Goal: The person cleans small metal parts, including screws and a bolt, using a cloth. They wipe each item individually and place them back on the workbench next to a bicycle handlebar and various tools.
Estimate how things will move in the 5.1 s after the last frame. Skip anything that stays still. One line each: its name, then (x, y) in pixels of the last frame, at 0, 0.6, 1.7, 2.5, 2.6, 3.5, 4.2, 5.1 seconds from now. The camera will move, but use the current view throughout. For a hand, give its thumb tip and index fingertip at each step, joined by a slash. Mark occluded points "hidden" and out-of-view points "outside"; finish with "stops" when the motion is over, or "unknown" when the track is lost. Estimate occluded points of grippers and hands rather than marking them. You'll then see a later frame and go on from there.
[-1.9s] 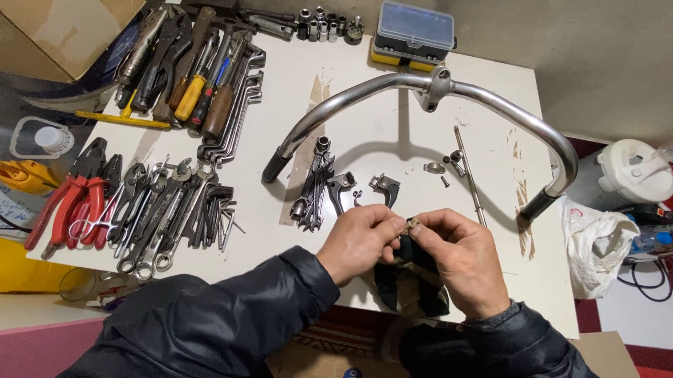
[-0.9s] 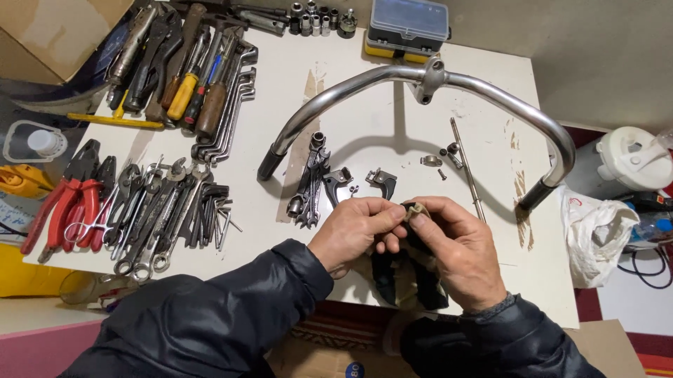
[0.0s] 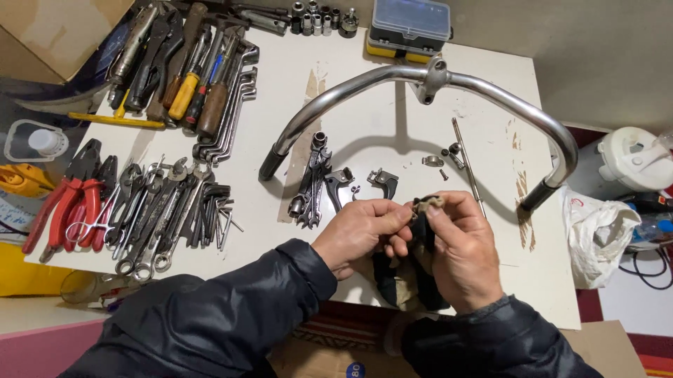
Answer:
left hand: (410, 207)/(413, 222) (402, 206)/(410, 206) (406, 208)/(414, 213) (403, 204)/(410, 213) (403, 209)/(409, 217) (410, 214)/(415, 224) stops

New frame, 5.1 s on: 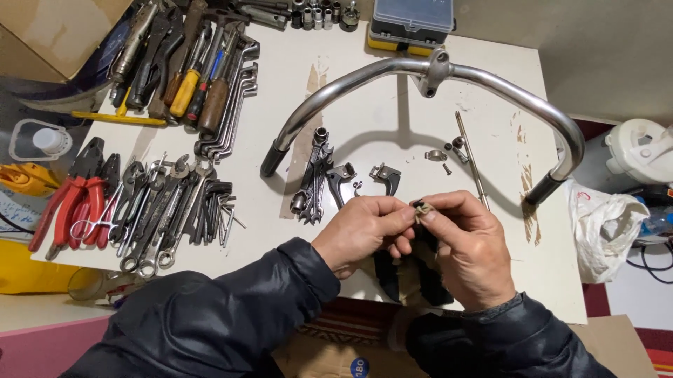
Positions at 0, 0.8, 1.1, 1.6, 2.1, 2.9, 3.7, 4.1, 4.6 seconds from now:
small dark screw: (416, 211) (415, 205) (413, 211) (417, 215) (412, 212) (412, 224) (415, 217) (410, 212) (409, 216)
right hand: (427, 211)/(427, 204) (420, 215)/(416, 207) (420, 209)/(419, 206) (426, 210)/(422, 214) (418, 217)/(416, 212) (414, 218)/(408, 210) stops

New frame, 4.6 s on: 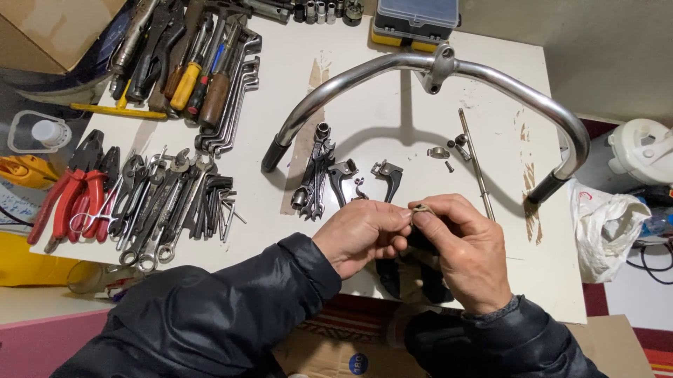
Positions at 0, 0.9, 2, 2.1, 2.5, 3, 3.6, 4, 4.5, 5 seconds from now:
black and tan striped cloth: (412, 267) (413, 264) (413, 258) (418, 253) stops
left hand: (411, 217)/(415, 222) (417, 211)/(413, 223) (416, 205)/(419, 213) (413, 203)/(416, 204) (420, 209)/(414, 208) (417, 210)/(415, 210) (421, 215)/(411, 216) (421, 215)/(418, 213) (422, 214)/(425, 205) (413, 205)/(418, 198)
right hand: (417, 213)/(413, 208) (425, 211)/(417, 208) (436, 201)/(433, 198) (449, 195)/(442, 192) (431, 209)/(432, 202) (428, 210)/(431, 206) (428, 210)/(433, 208) (428, 206)/(427, 207) (433, 207)/(430, 204) (445, 200)/(443, 196)

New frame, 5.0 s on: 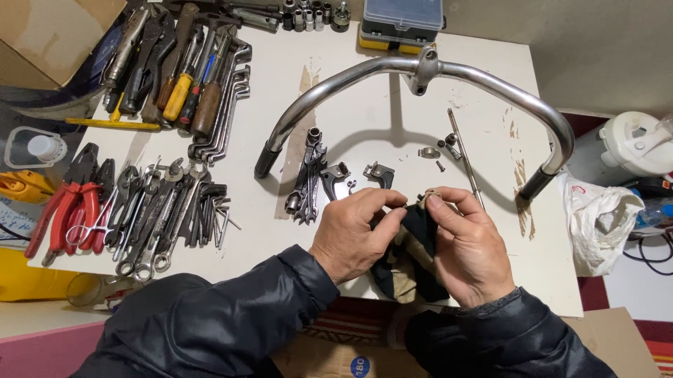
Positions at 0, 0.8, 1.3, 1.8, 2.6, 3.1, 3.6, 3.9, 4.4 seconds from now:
left hand: (402, 206)/(407, 199) (405, 215)/(407, 204) (402, 220)/(405, 212) (404, 220)/(405, 210) (405, 218)/(403, 216) (401, 218)/(402, 216) (399, 218)/(398, 217) (408, 217)/(405, 214) (405, 212)/(400, 215)
right hand: (434, 200)/(432, 196) (420, 207)/(421, 202) (417, 211)/(419, 209) (418, 211)/(418, 207) (421, 207)/(425, 206) (421, 211)/(425, 205) (412, 216)/(414, 207) (419, 210)/(420, 203) (402, 211)/(398, 215)

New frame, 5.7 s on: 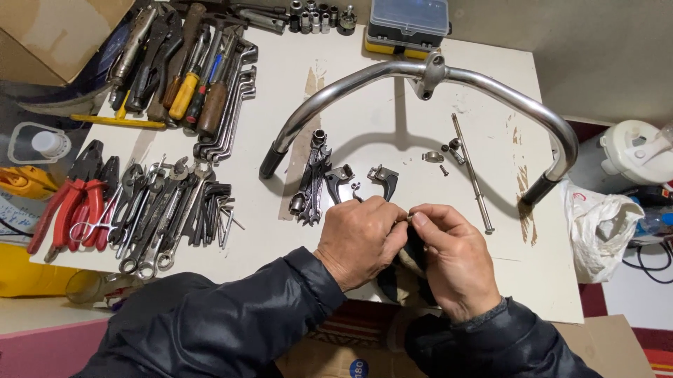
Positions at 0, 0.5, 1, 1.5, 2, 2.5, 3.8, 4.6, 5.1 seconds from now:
black and tan striped cloth: (407, 267) (407, 265) (407, 265) (408, 267) (408, 268) (410, 268) (408, 260) (414, 260) (489, 238)
left hand: (405, 217)/(397, 222) (407, 222)/(398, 224) (408, 222)/(397, 226) (405, 221)/(396, 223) (406, 222)/(399, 222) (408, 225)/(400, 222) (408, 212)/(406, 210) (406, 219)/(406, 226) (417, 204)/(413, 214)
right hand: (417, 218)/(417, 212) (417, 215)/(418, 214) (417, 218)/(417, 215) (414, 220)/(415, 216) (416, 219)/(414, 215) (415, 220)/(415, 219) (430, 201)/(427, 197) (420, 211)/(420, 207) (599, 173)/(608, 173)

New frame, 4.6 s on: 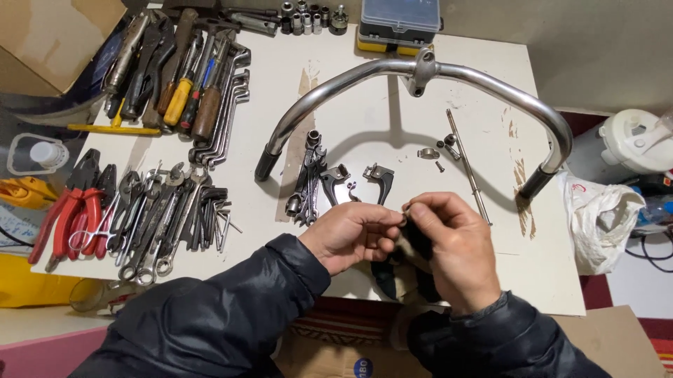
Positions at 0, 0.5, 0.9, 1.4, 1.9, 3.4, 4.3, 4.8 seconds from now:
black and tan striped cloth: (408, 258) (483, 234) (466, 250) (465, 250) (477, 251) (444, 239) (445, 238) (438, 248)
small dark screw: (405, 217) (412, 204) (423, 191) (435, 179) (444, 168) stops
curved metal clamp: (352, 191) hidden hidden hidden hidden hidden (431, 221) hidden
left hand: (399, 217)/(399, 224) (410, 202)/(407, 212) (429, 178)/(429, 182) (432, 170)/(429, 170) (429, 160)/(426, 157) (370, 194)/(369, 191) (419, 229)/(427, 235) (417, 221)/(422, 231)
right hand: (413, 209)/(413, 204) (590, 164)/(599, 164) (499, 212)/(495, 198) (499, 224)/(494, 212) (518, 203)/(521, 191) (466, 196)/(454, 196) (456, 197)/(454, 185) (430, 217)/(421, 209)

